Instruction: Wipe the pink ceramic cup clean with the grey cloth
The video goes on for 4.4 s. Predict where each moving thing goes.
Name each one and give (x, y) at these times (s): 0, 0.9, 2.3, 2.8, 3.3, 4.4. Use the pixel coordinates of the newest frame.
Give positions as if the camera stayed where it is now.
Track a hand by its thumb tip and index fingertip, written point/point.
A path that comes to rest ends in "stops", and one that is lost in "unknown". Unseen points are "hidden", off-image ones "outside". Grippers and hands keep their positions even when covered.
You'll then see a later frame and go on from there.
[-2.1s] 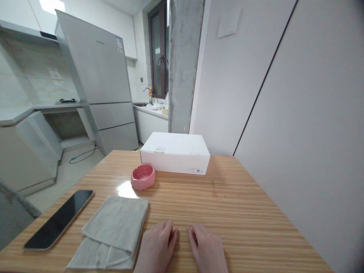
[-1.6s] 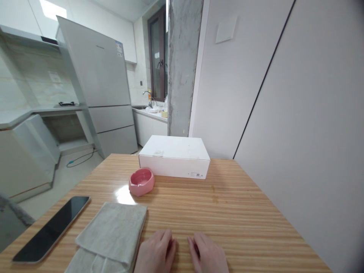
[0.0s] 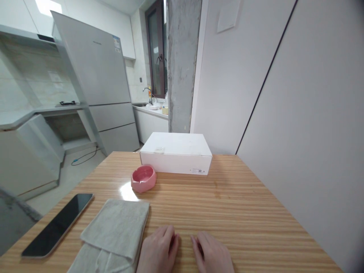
pink ceramic cup: (144, 178) (144, 178) hidden (179, 182) stops
grey cloth: (113, 235) (113, 235) (113, 235) (145, 235) (173, 235) (191, 175)
left hand: (172, 234)/(173, 243) (176, 219)/(174, 226) unknown
right hand: (195, 239)/(196, 248) (194, 241)/(194, 250) (195, 240)/(195, 252) (195, 240)/(196, 251) (209, 220)/(188, 223) (189, 184)/(188, 171)

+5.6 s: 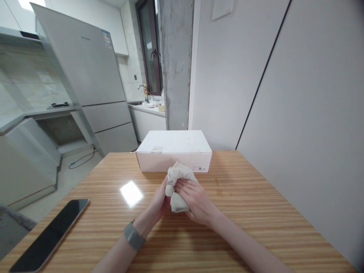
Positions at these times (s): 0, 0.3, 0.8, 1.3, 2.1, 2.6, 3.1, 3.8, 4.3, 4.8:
pink ceramic cup: hidden (179, 185) (172, 199) (184, 185) (184, 187) (181, 191) (180, 191) (180, 191) (184, 189) (176, 198)
grey cloth: (180, 186) (188, 183) (183, 197) (195, 184) (195, 187) (192, 194) (184, 201) (192, 195) (196, 190) (186, 203)
right hand: (183, 206)/(171, 189) (183, 199)/(176, 189) (179, 213)/(173, 200) (190, 197)/(183, 190) (189, 202)/(185, 196) (188, 207)/(183, 200) (182, 211)/(175, 205) (187, 210)/(182, 201) (192, 204)/(186, 196) (182, 214)/(175, 208)

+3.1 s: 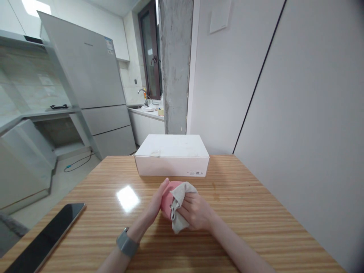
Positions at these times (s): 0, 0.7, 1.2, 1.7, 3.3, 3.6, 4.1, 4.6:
pink ceramic cup: (178, 195) (177, 195) (181, 193) (173, 202) (176, 200) (181, 194) (174, 191) (177, 198)
grey cloth: (181, 205) (189, 199) (193, 193) (182, 206) (185, 207) (192, 195) (199, 185) (193, 192)
right hand: (179, 215)/(172, 209) (184, 214)/(179, 205) (189, 208)/(183, 200) (178, 218)/(172, 212) (181, 219)/(177, 213) (187, 209)/(180, 197) (201, 180)/(196, 177) (191, 182)/(187, 178)

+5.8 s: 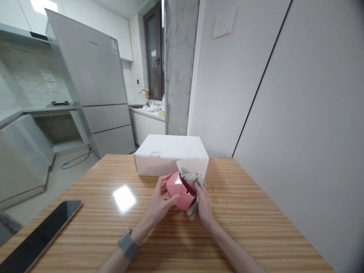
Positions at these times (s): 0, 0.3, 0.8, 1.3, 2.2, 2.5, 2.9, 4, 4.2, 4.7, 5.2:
grey cloth: (195, 188) (195, 187) (195, 183) (193, 186) (194, 185) (195, 181) (191, 187) (195, 184) (196, 182) (188, 183) (195, 180)
left hand: (181, 195)/(173, 177) (186, 199)/(173, 173) (179, 195)/(175, 175) (178, 188)/(171, 178) (175, 185)/(173, 176) (182, 199)/(180, 179) (185, 199)/(168, 172) (183, 198)/(176, 175) (180, 194)/(173, 172) (185, 201)/(169, 174) (181, 199)/(177, 176)
right hand: (196, 182)/(192, 177) (196, 183)/(192, 179) (196, 183)/(193, 175) (193, 184)/(192, 176) (194, 184)/(193, 176) (199, 182)/(194, 178) (190, 188)/(189, 180) (197, 185)/(194, 179) (199, 185)/(196, 179) (190, 192)/(189, 179) (200, 184)/(197, 180)

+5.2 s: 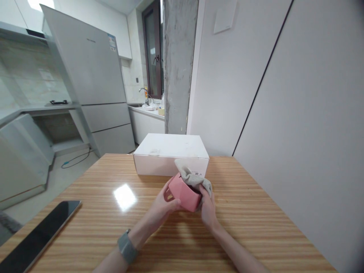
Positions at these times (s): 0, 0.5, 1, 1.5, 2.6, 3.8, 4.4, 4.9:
pink ceramic cup: (185, 193) (178, 188) (172, 184) (214, 197) (241, 195) (238, 194) stops
grey cloth: (195, 179) (191, 185) (223, 215) (258, 256) (266, 248) stops
left hand: (180, 199)/(176, 176) (185, 205)/(170, 174) (176, 188)/(163, 177) (219, 208)/(203, 184) (245, 212)/(227, 180) (176, 243)/(179, 248) stops
right hand: (200, 184)/(196, 179) (192, 188)/(188, 182) (239, 198)/(221, 203) (274, 237)/(265, 215) (273, 222)/(270, 218) (187, 240)/(186, 249) (187, 242)/(185, 249) (186, 248)/(180, 248)

